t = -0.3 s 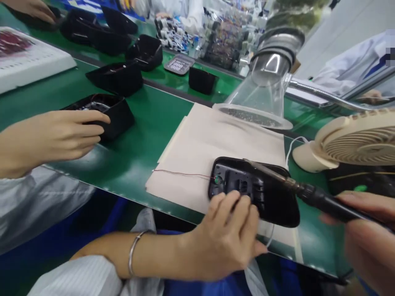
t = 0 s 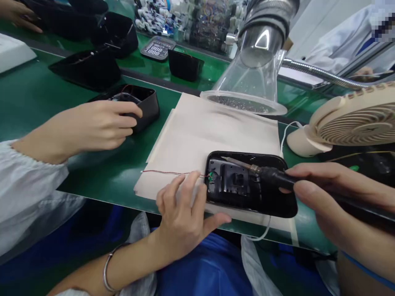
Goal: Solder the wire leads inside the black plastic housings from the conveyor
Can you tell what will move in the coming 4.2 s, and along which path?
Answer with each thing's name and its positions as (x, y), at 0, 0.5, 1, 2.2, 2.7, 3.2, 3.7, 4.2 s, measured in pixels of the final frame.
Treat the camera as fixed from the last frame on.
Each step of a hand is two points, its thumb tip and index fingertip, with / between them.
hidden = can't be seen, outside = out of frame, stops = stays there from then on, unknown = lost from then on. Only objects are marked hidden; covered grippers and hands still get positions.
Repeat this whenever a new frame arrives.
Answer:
soldering iron: (296, 184) (314, 181) (326, 183) (314, 177) (304, 176) (301, 174) (299, 172) (290, 168)
left hand: (232, 218)/(204, 187) (194, 171)/(194, 174) (214, 172)/(207, 180) (229, 207)/(219, 182) (232, 222)/(220, 174) (229, 217)/(220, 171) (228, 213)/(221, 172) (226, 202)/(219, 172)
right hand: (293, 180)/(289, 177) (327, 180)/(321, 175) (346, 188)/(333, 180) (343, 183)/(322, 178) (325, 180)/(309, 175) unknown

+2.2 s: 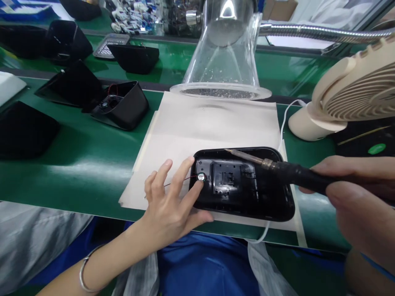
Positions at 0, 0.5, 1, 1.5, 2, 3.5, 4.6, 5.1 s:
soldering iron: (302, 177) (290, 177) (286, 175) (282, 173) (273, 168) (288, 164) (265, 177) (262, 170)
black plastic housing: (242, 183) (245, 183) (247, 184) (248, 182) (246, 183) (243, 185) (240, 191) (241, 192)
left hand: (213, 214)/(201, 187) (220, 228)/(205, 177) (220, 222)/(206, 173) (220, 217)/(206, 174) (216, 206)/(204, 175) (203, 197)/(201, 177) (196, 204)/(201, 168) (196, 204)/(200, 170)
right hand: (338, 187)/(315, 177) (313, 183)/(299, 174) unknown

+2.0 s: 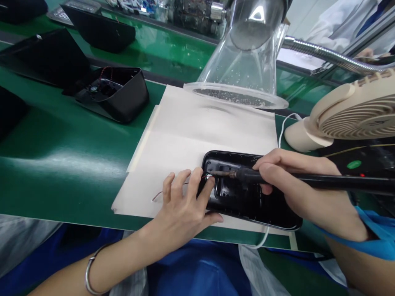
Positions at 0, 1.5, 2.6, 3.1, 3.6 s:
soldering iron: (293, 180) (303, 176) (286, 189) (282, 181) (285, 176)
black plastic housing: (251, 189) (249, 192) (245, 197) stops
left hand: (220, 211)/(211, 179) (208, 202)/(207, 182) (199, 210)/(206, 172) stops
right hand: (261, 165)/(264, 184) (316, 167)/(310, 173) (259, 181)/(260, 192) (256, 174)/(258, 186) (257, 170)/(266, 186)

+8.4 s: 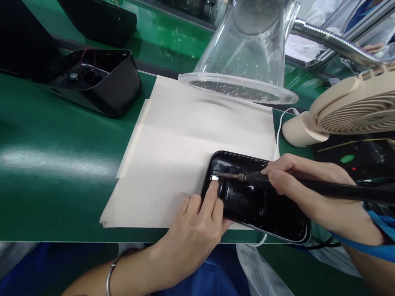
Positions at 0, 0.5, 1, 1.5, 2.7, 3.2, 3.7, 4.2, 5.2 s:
soldering iron: (299, 185) (302, 185) (320, 185) (315, 186) (314, 199) (309, 196) (307, 195) (316, 195) (311, 156)
black plastic housing: (256, 196) (256, 196) (259, 197) (257, 216) (256, 219) (256, 219) (255, 218) (250, 215) hidden
left hand: (223, 215)/(216, 204) (224, 215)/(213, 206) (206, 189)/(206, 181) (203, 176)/(210, 180) (200, 175)/(214, 178) (198, 176)/(214, 180) (199, 176)/(215, 179) (197, 173)/(219, 172) unknown
right hand: (266, 168)/(269, 186) (266, 170)/(272, 187) (295, 173)/(295, 184) (273, 175)/(275, 190) (277, 183)/(278, 198) (270, 182)/(278, 202) (270, 180)/(281, 200) (290, 182)/(286, 190) (317, 151)/(309, 148)

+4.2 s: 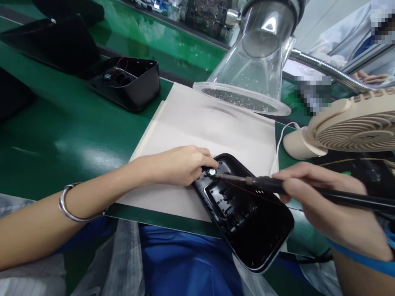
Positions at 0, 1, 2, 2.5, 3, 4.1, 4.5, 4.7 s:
soldering iron: (299, 190) (300, 159) (293, 178) (301, 189) (313, 208) (299, 189) (294, 186) (293, 186)
black plastic housing: (243, 211) hidden (186, 46) stops
black plastic housing: (14, 93) (14, 93) (14, 93) outside (234, 185) (252, 185) stops
right hand: (279, 177)/(275, 185) (305, 154)/(298, 152) (303, 171)/(296, 167) unknown

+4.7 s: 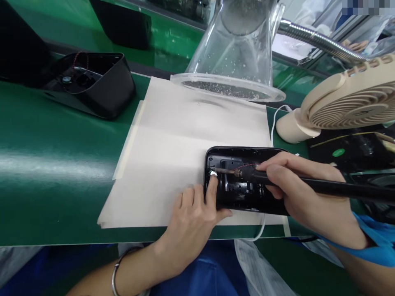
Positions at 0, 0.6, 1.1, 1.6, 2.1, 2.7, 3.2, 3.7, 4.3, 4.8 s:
soldering iron: (296, 183) (300, 184) (300, 184) (301, 190) (310, 176) (296, 179) (284, 165) (276, 160) (276, 158) (280, 162)
black plastic housing: (251, 181) (252, 180) (251, 180) (251, 179) (244, 184) (240, 187) (239, 195) stops
left hand: (225, 210)/(211, 176) (224, 208)/(212, 177) (223, 208)/(212, 177) (222, 208)/(212, 176) (205, 213)/(203, 174) (191, 178)/(203, 167) (183, 162)/(207, 162) (184, 162)/(207, 162) (184, 162)/(207, 163) (185, 159)/(210, 146)
right hand: (268, 168)/(264, 181) (273, 168)/(266, 177) (266, 168)/(262, 181) (268, 173)/(263, 186) (323, 166)/(308, 174) (287, 170)/(279, 178) (253, 154)/(253, 171) (247, 152)/(249, 167) (250, 150)/(256, 166) (252, 155)/(250, 167)

